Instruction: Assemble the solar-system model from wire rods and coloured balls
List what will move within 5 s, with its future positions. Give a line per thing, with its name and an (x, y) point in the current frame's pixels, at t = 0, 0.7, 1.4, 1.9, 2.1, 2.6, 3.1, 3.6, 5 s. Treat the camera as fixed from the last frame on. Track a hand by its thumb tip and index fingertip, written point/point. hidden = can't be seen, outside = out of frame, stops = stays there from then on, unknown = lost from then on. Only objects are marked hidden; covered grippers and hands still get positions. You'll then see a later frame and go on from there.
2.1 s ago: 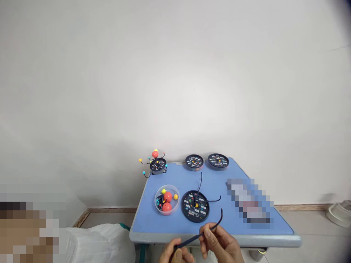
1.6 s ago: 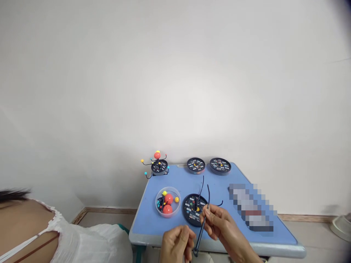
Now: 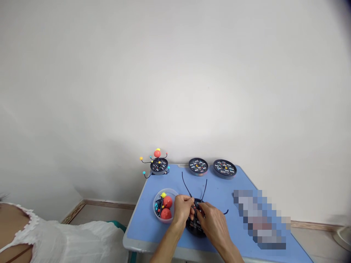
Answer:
black connector arm with ring end: hidden hidden hidden hidden hidden (166, 195) (151, 206) (146, 209) (165, 244)
left hand: (199, 195)/(194, 206) (169, 212)/(173, 210) (161, 223)/(164, 217) (160, 223)/(164, 216) (160, 222)/(164, 217) (153, 218)/(158, 214) (149, 212)/(152, 206) (143, 214)/(148, 208) (154, 250)/(160, 238)
right hand: (202, 209)/(198, 215) (200, 210)/(200, 208) (171, 199)/(167, 203) (171, 205)/(166, 207) (169, 203)/(164, 207) (165, 193)/(168, 201) (164, 199)/(162, 206) (171, 200)/(168, 203) (185, 230)/(182, 232)

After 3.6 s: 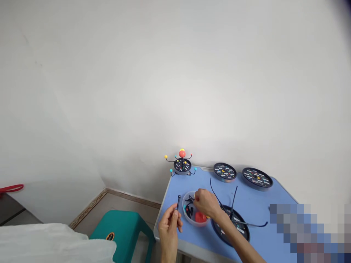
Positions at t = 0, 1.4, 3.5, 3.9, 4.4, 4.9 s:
black connector arm with ring end: (178, 204) (210, 241) (210, 256) (210, 257) (207, 247) (199, 250)
short curved black rod: hidden (226, 232) (222, 249) (224, 245) (220, 254) (228, 255)
left hand: (178, 208)/(178, 204) (203, 244)/(201, 234) (217, 256)/(211, 251) (215, 257)/(211, 251) (213, 247)/(198, 228) (204, 247)/(205, 239)
right hand: (199, 200)/(195, 203) (232, 232)/(224, 234) (228, 251)/(223, 262) (229, 248)/(223, 257) (222, 262)/(216, 262) (228, 260)/outside

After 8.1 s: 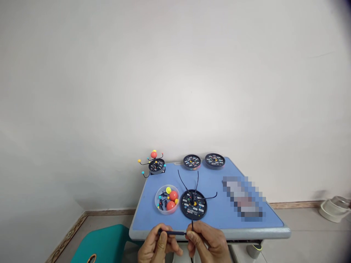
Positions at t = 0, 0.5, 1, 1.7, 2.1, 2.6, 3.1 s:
short curved black rod: (192, 230) (202, 219) (210, 210) hidden hidden (204, 205) (207, 207)

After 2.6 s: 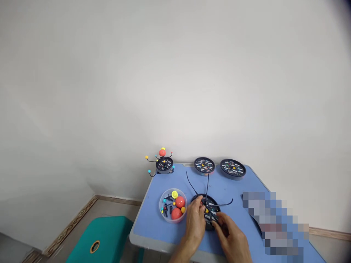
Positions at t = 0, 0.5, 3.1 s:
left hand: (203, 204)/(206, 199) (162, 219)/(167, 212) (168, 201)/(171, 204)

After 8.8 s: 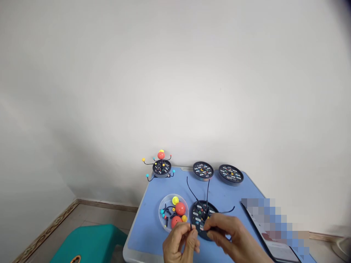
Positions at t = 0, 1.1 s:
short curved black rod: (193, 229) (198, 214)
black connector arm with ring end: (204, 231) (205, 210)
left hand: (194, 229)/(195, 229) (200, 214)/(202, 216)
right hand: (206, 232)/(203, 235) (214, 207)/(204, 212)

